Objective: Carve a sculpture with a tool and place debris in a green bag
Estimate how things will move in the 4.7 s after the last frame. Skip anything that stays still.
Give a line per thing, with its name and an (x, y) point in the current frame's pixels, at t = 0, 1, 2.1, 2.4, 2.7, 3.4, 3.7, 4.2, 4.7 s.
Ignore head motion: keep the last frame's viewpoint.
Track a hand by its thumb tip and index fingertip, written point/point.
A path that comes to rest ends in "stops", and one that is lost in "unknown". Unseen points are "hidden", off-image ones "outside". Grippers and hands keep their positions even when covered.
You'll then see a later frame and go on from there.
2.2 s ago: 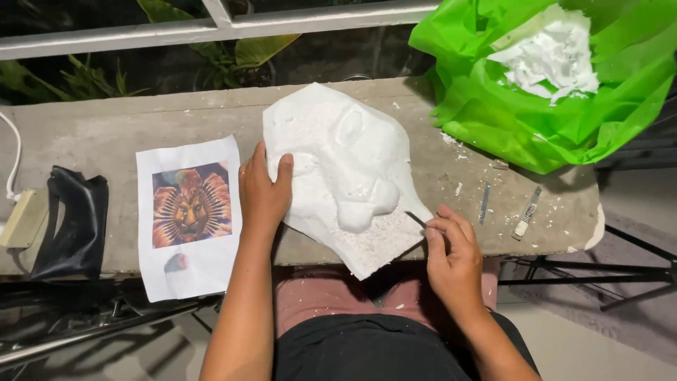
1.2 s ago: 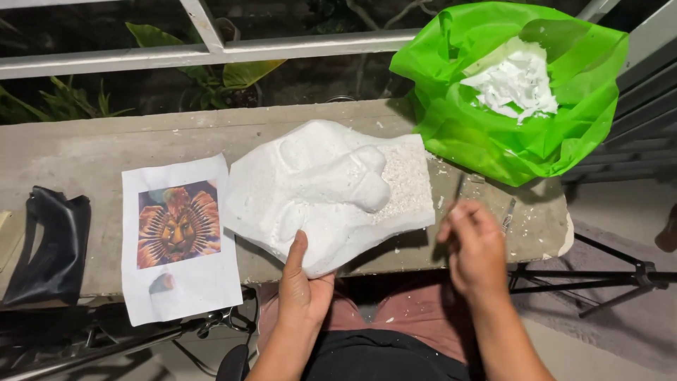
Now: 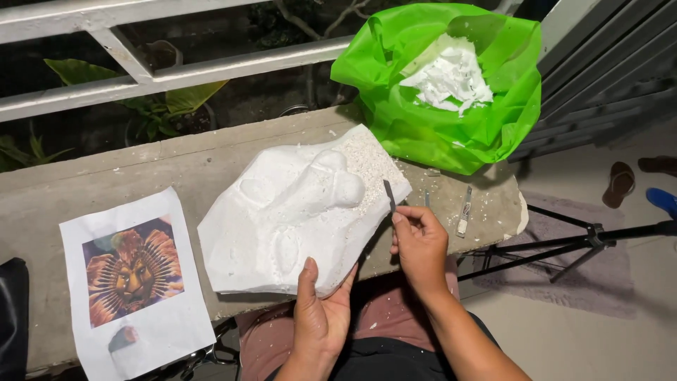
thin metal cutter blade: (389, 196) (377, 200) (372, 212) (373, 217) (378, 222) (377, 220) (377, 221) (376, 223) (376, 226)
left hand: (310, 260)/(305, 240) (309, 257)/(305, 242) (315, 257)/(314, 240) (314, 256)/(313, 240) (315, 255)/(316, 239) (316, 255)/(320, 241) (316, 254)/(317, 240) (316, 254)/(317, 240) (319, 256)/(324, 243)
right hand: (396, 216)/(395, 213) (384, 216)/(384, 214) (378, 224)/(379, 224) (379, 227)/(381, 227) (383, 232)/(385, 232) (382, 226)/(381, 224) (383, 227)/(382, 226) (382, 230)/(382, 230) (381, 232)/(382, 231)

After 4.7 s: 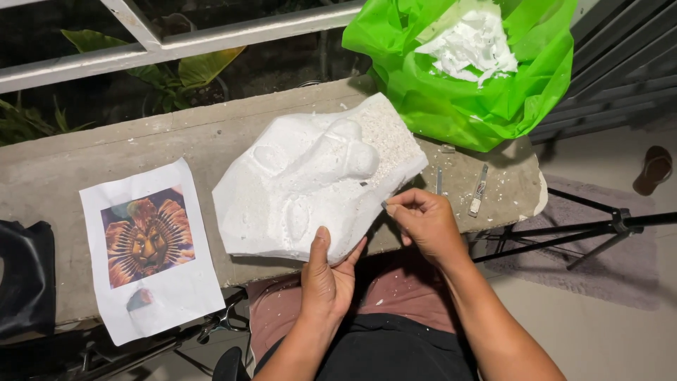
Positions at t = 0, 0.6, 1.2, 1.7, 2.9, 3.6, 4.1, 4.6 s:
thin metal cutter blade: (383, 202) (385, 208) (377, 209) (379, 212) (373, 216) (409, 176) (413, 176) (406, 171)
left hand: (323, 228)/(330, 217) (325, 228)/(327, 216) (325, 228)/(330, 218) (327, 227)/(334, 219) (325, 239)/(330, 233) (372, 220)/(355, 205) (374, 221)/(373, 207) (382, 215)/(374, 191)
right hand: (388, 208)/(390, 207) (391, 214)/(393, 215) (384, 215)/(389, 217) (386, 217)/(390, 219) (390, 231)/(390, 227) (419, 196)/(416, 190) (423, 195)/(419, 189) (409, 186)/(406, 185)

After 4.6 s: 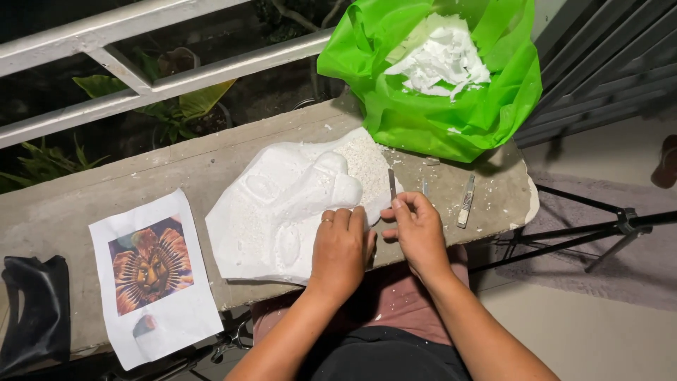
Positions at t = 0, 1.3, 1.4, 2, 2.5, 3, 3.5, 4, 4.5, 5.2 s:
thin metal cutter blade: (392, 185) (366, 200) (364, 201) (375, 190) (485, 7) (511, 24) (527, 81) (516, 113) (437, 158) (338, 203)
small white foam scrap: hidden (367, 219) (366, 219) (334, 219) hidden hidden hidden hidden hidden (294, 228)
left hand: (370, 231)/(360, 208) (365, 235)/(360, 211) (362, 235)/(358, 212) (346, 223)/(337, 200) (427, 35)/(419, 15) (429, 23)/(426, 10) (425, 37)/(428, 15) (433, 31)/(441, 15) (366, 88)/(377, 19) (289, 234)/(277, 221)
right hand: (397, 200)/(394, 198) (384, 212)/(379, 210) (384, 213)/(379, 211) (393, 208)/(389, 205) (497, 33)/(497, 31) (524, 51)/(517, 48) (533, 107)/(531, 104) (523, 138)/(520, 135) (447, 174)/(446, 171) (346, 214)/(344, 209)

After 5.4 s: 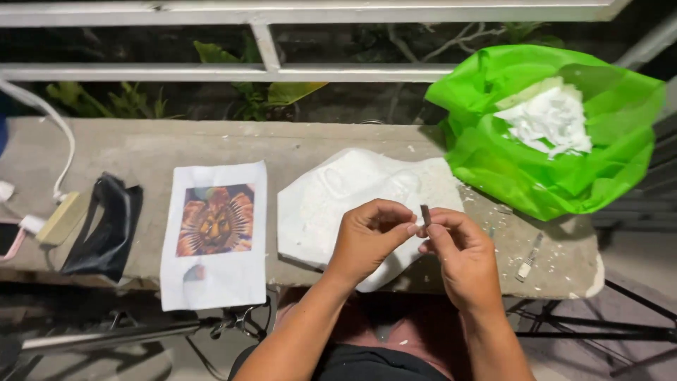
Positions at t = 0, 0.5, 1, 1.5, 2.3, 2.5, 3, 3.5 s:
thin metal cutter blade: (426, 217) (564, 196) (618, 222) (602, 220) (540, 217) (488, 214) (451, 261) hidden
small white foam scrap: (417, 224) (538, 149) hidden hidden hidden hidden hidden hidden
left hand: (417, 228)/(410, 219) (532, 154)/(531, 142) (541, 92)/(586, 84) (557, 90)/(584, 70) (403, 175)/(419, 137) (381, 203)/(374, 184) (366, 231)/(359, 231) (435, 266)/(446, 229)
right hand: (431, 226)/(428, 223) (558, 211)/(561, 210) (609, 238)/(610, 237) (596, 237)/(599, 236) (529, 234)/(524, 233) (487, 231)/(489, 231) (460, 273)/(464, 269) (490, 243)/(451, 219)

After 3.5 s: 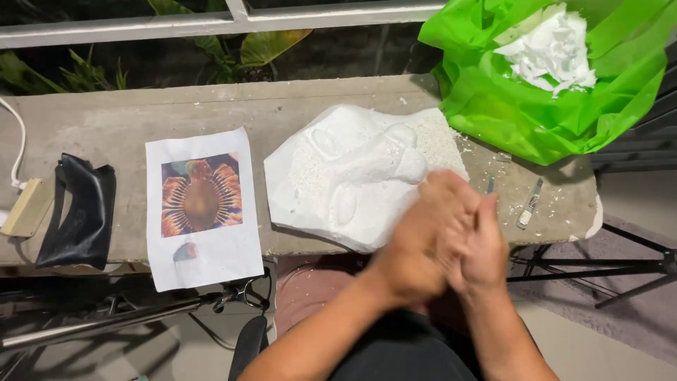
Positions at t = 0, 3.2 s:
left hand: (436, 220)/(447, 181) (267, 178)/(263, 167)
right hand: (492, 192)/(449, 170) (556, 167)/(542, 148)

